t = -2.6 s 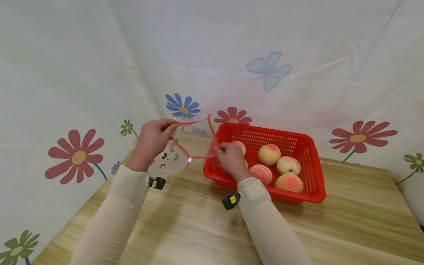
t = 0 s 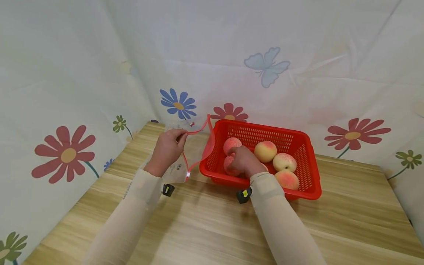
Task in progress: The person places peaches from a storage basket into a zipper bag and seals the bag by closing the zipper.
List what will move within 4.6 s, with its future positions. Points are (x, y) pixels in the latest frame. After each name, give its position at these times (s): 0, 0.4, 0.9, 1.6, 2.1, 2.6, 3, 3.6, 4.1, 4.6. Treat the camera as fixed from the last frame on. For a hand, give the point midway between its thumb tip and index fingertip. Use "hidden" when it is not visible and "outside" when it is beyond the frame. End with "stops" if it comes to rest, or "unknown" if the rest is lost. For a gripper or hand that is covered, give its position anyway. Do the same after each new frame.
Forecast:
pink peach: (231, 166) (231, 166) (231, 165) (230, 163) (231, 157) (229, 151) (225, 148) (217, 144) (211, 144) (207, 145)
right hand: (223, 161) (224, 163) (224, 163) (224, 160) (224, 154) (223, 149) (219, 146) (212, 142) (205, 142) (202, 143)

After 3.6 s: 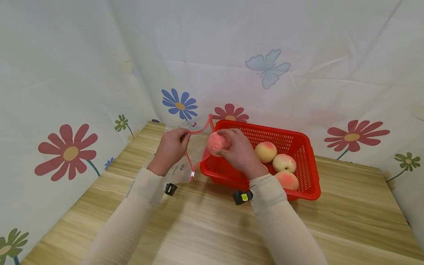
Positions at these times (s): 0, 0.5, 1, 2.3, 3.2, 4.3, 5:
pink peach: (217, 144) (212, 144) (208, 145) (176, 157) (177, 161) hidden hidden
left hand: (188, 135) (189, 135) (189, 135) (186, 126) (192, 131) stops
right hand: (212, 142) (206, 142) (203, 143) (215, 143) (227, 146) (239, 158) (243, 165)

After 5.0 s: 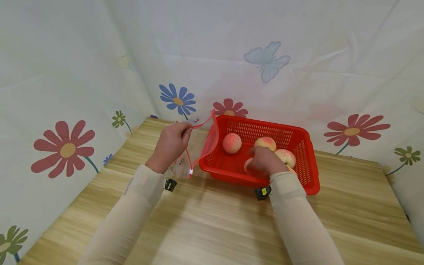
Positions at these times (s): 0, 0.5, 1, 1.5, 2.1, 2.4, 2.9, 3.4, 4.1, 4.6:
pink and cream peach: (253, 167) (253, 167) (252, 165) (248, 160) (244, 155) (242, 152) (236, 149) (232, 145) (223, 141) (217, 140)
right hand: (242, 161) (243, 162) (243, 162) (240, 156) (237, 151) (235, 148) (230, 144) (227, 140) (218, 138) (212, 140)

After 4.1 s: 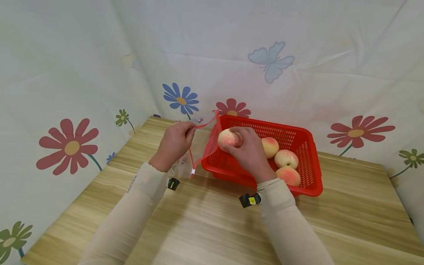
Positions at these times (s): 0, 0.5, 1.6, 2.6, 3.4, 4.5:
pink and cream peach: (228, 141) (221, 140) (212, 142) (208, 143) (192, 146) (193, 146)
right hand: (221, 138) (215, 139) (205, 143) (206, 149) (207, 145) (220, 146)

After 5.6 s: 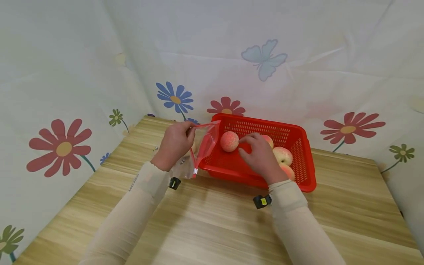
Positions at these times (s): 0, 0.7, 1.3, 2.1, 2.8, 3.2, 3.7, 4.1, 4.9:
clear zipper bag with red seal: (193, 149) (193, 153) (193, 151) (187, 142) (181, 135) (183, 137) (185, 139) (186, 140) (188, 142)
large yellow peach with red blush: (286, 173) (286, 173) (286, 173) (286, 173) (274, 172) (274, 172) (270, 169) (266, 167) (257, 162)
left hand: (194, 129) (198, 134) (195, 131) (183, 121) (173, 113) (176, 115) (180, 118) (182, 119) (185, 122)
right hand: (234, 147) (249, 150) (255, 156) (263, 165) (265, 170) (265, 171) (263, 167) (261, 164) (255, 157)

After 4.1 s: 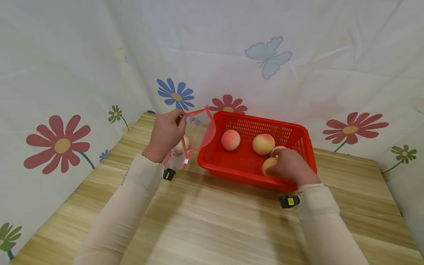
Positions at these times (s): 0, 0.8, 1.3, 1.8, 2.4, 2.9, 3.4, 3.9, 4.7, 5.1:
clear zipper bag with red seal: (187, 138) (189, 140) (190, 141) (190, 140) (191, 141) (192, 142) (192, 142) stops
large yellow peach with red blush: (273, 168) (264, 162) (259, 157) (254, 153) (249, 150) (243, 147) (237, 143) (232, 140) (221, 137) (215, 136)
left hand: (184, 117) (186, 120) (187, 120) (187, 120) (189, 121) (190, 122) (190, 122) (191, 123) (193, 124) (194, 125)
right hand: (262, 163) (256, 156) (251, 152) (247, 148) (242, 145) (237, 142) (231, 139) (227, 137) (216, 133) (210, 133)

